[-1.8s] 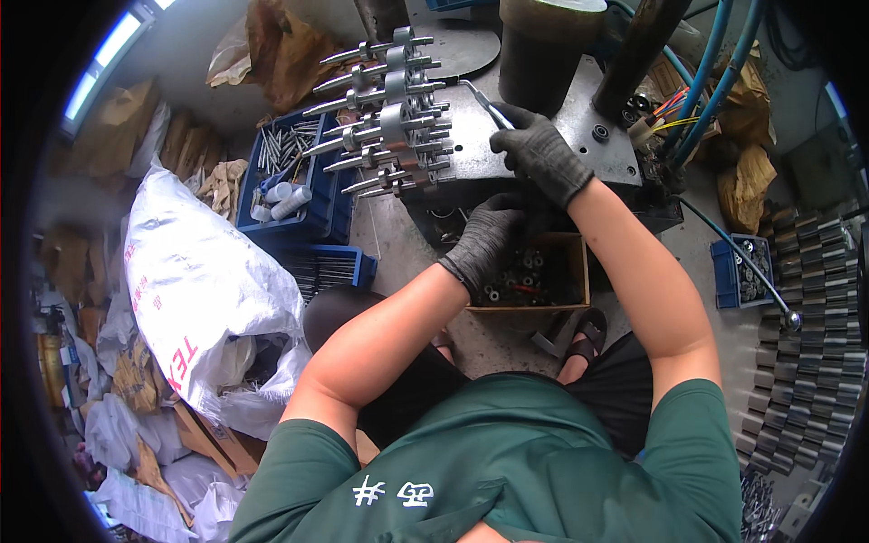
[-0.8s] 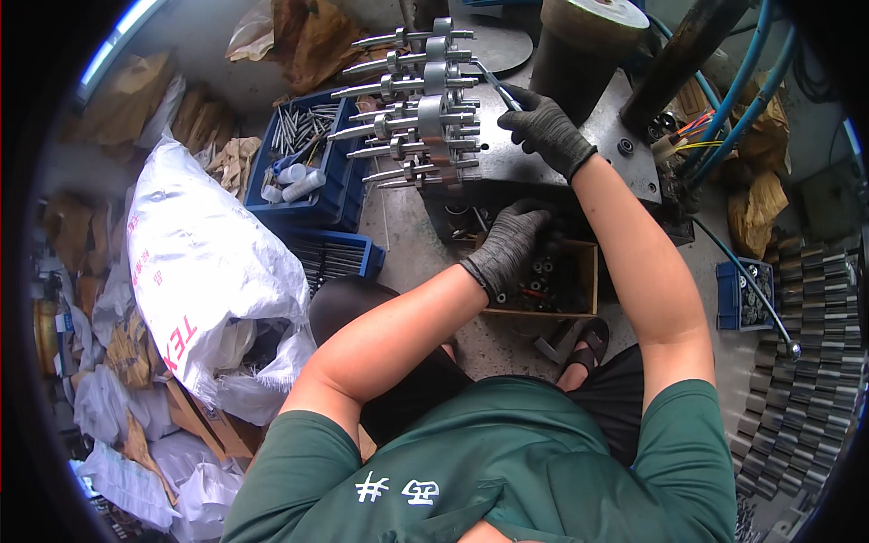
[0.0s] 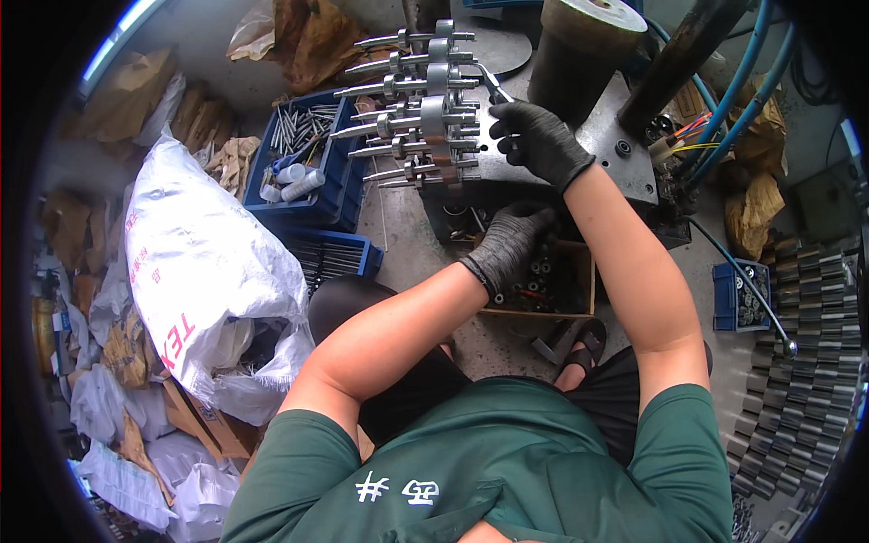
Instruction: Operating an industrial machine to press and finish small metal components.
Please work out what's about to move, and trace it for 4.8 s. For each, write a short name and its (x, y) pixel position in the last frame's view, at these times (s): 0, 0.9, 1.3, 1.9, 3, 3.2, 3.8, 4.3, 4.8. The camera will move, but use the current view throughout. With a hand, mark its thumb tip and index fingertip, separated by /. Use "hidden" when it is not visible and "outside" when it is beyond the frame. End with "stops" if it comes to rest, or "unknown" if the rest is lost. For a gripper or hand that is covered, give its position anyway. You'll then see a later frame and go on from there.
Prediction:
bent-nose snap ring pliers: (497, 92) (615, 220) (588, 232) (587, 230) (507, 113) (503, 112) (504, 112) (505, 113) (516, 118)
small snap ring: hidden hidden (543, 204) (544, 208) (479, 82) (473, 83) (472, 82) (475, 81) hidden
left hand: (552, 213)/(556, 217) (542, 194)/(545, 195) (534, 193)/(537, 200) (538, 194)/(542, 206) (551, 222)/(563, 215) (544, 224)/(555, 216) (547, 222)/(550, 214) (544, 221)/(547, 215) (550, 220)/(554, 218)
right hand: (498, 116)/(494, 105) (605, 255)/(608, 208) (607, 262)/(600, 214) (609, 256)/(596, 211) (504, 138)/(495, 114) (505, 137)/(497, 117) (504, 137)/(495, 116) (500, 139)/(493, 122) (516, 131)/(509, 137)

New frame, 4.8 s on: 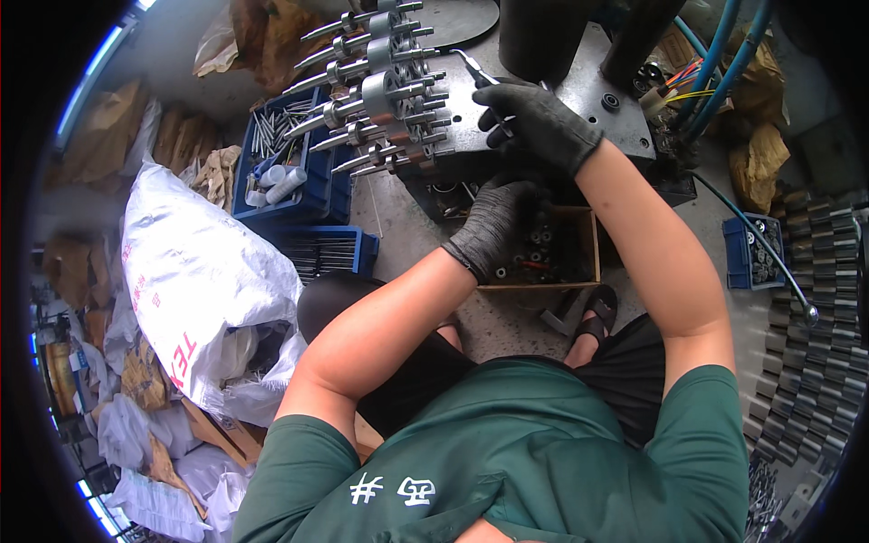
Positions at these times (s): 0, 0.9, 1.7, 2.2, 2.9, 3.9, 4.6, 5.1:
bent-nose snap ring pliers: (483, 83) (591, 199) (593, 199) (593, 201) (595, 203) (596, 211) (601, 197) (487, 95)
small snap ring: hidden hidden hidden (547, 183) (550, 185) (549, 190) (553, 160) (458, 77)
left hand: (538, 187)/(543, 184) (531, 171)/(533, 170) (536, 179)/(536, 168) (543, 190)/(541, 177) (544, 193)/(543, 180) (544, 190)/(544, 179) (542, 191)/(545, 180) (548, 220)/(553, 217)
right hand: (484, 96)/(480, 104) (602, 233)/(600, 179) (605, 235)/(604, 183) (617, 231)/(602, 183) (617, 229)/(603, 183) (617, 240)/(604, 195) (606, 234)/(595, 188) (482, 113)/(482, 118)

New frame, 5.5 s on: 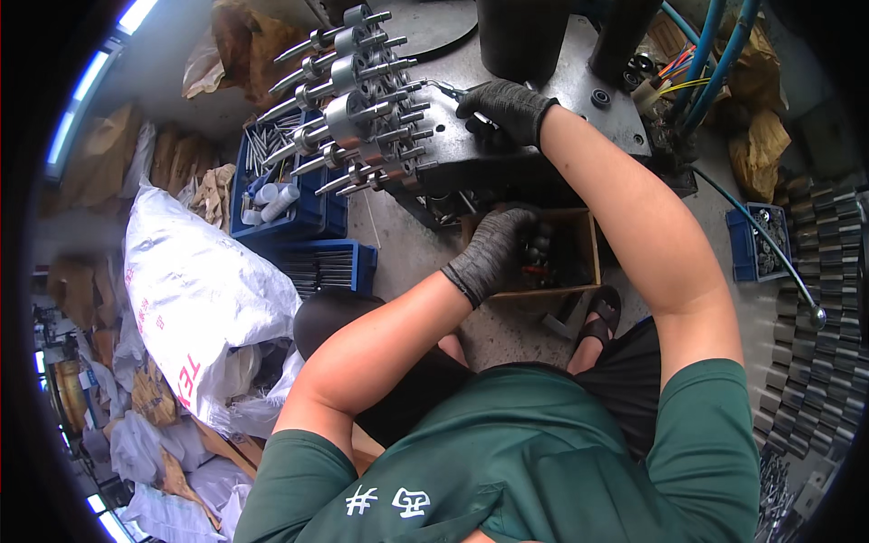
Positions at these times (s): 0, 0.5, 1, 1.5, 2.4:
bent-nose snap ring pliers: (458, 95) (446, 95) (447, 93) (577, 100) (570, 120)
left hand: (533, 217)/(540, 215) (532, 219)/(539, 213) (536, 210)/(543, 210) (535, 197)/(544, 183) (571, 165)/(604, 172)
right hand: (457, 110)/(463, 117) (443, 113)/(450, 119) (435, 115)/(452, 120) (584, 109)/(604, 92) (644, 222)/(640, 213)

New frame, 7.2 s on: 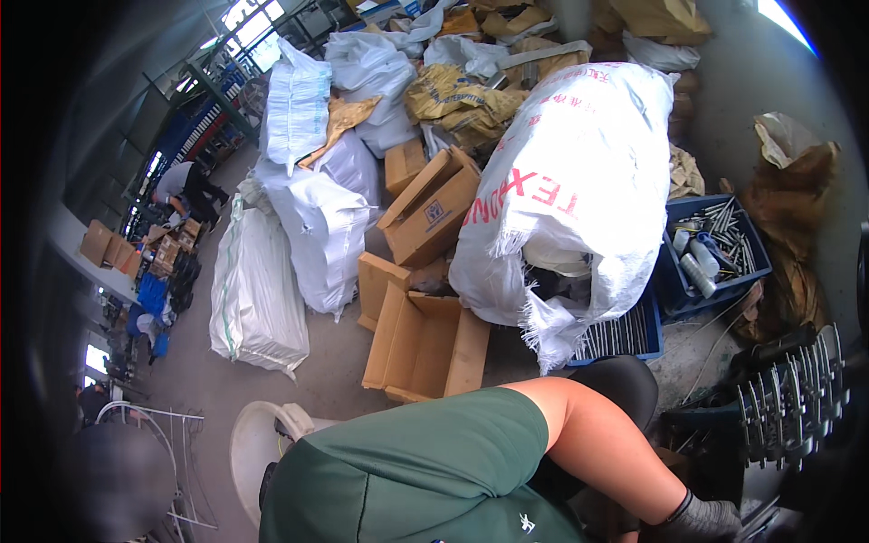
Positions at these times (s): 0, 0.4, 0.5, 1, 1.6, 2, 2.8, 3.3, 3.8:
small metal bearing: hidden hidden hidden hidden hidden outside (712, 539) (756, 500) (757, 500)
left hand: (736, 531)/outside (729, 514)/(726, 523) (728, 504)/(726, 509) outside outside outside (708, 536)/(720, 535) (759, 494)/(771, 483) outside

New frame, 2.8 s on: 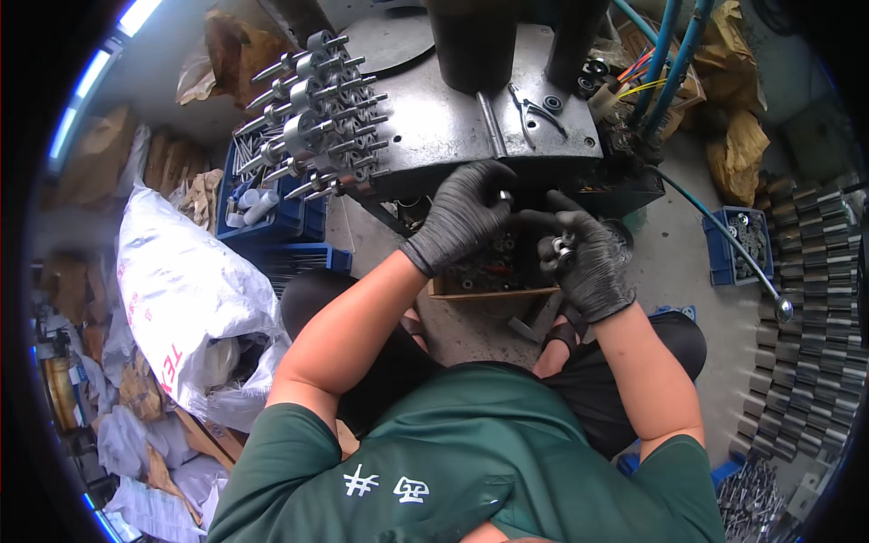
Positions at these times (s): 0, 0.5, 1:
handful of small metal bearings: (562, 248) (546, 259) (550, 259)
small metal bearing: (504, 197) (472, 134) (467, 135)
left hand: (505, 200)/(512, 180) (471, 129)/(463, 112) (526, 226)/(532, 204)
right hand: (563, 216)/(547, 200) (536, 226)/(528, 214) (542, 221)/(530, 214)

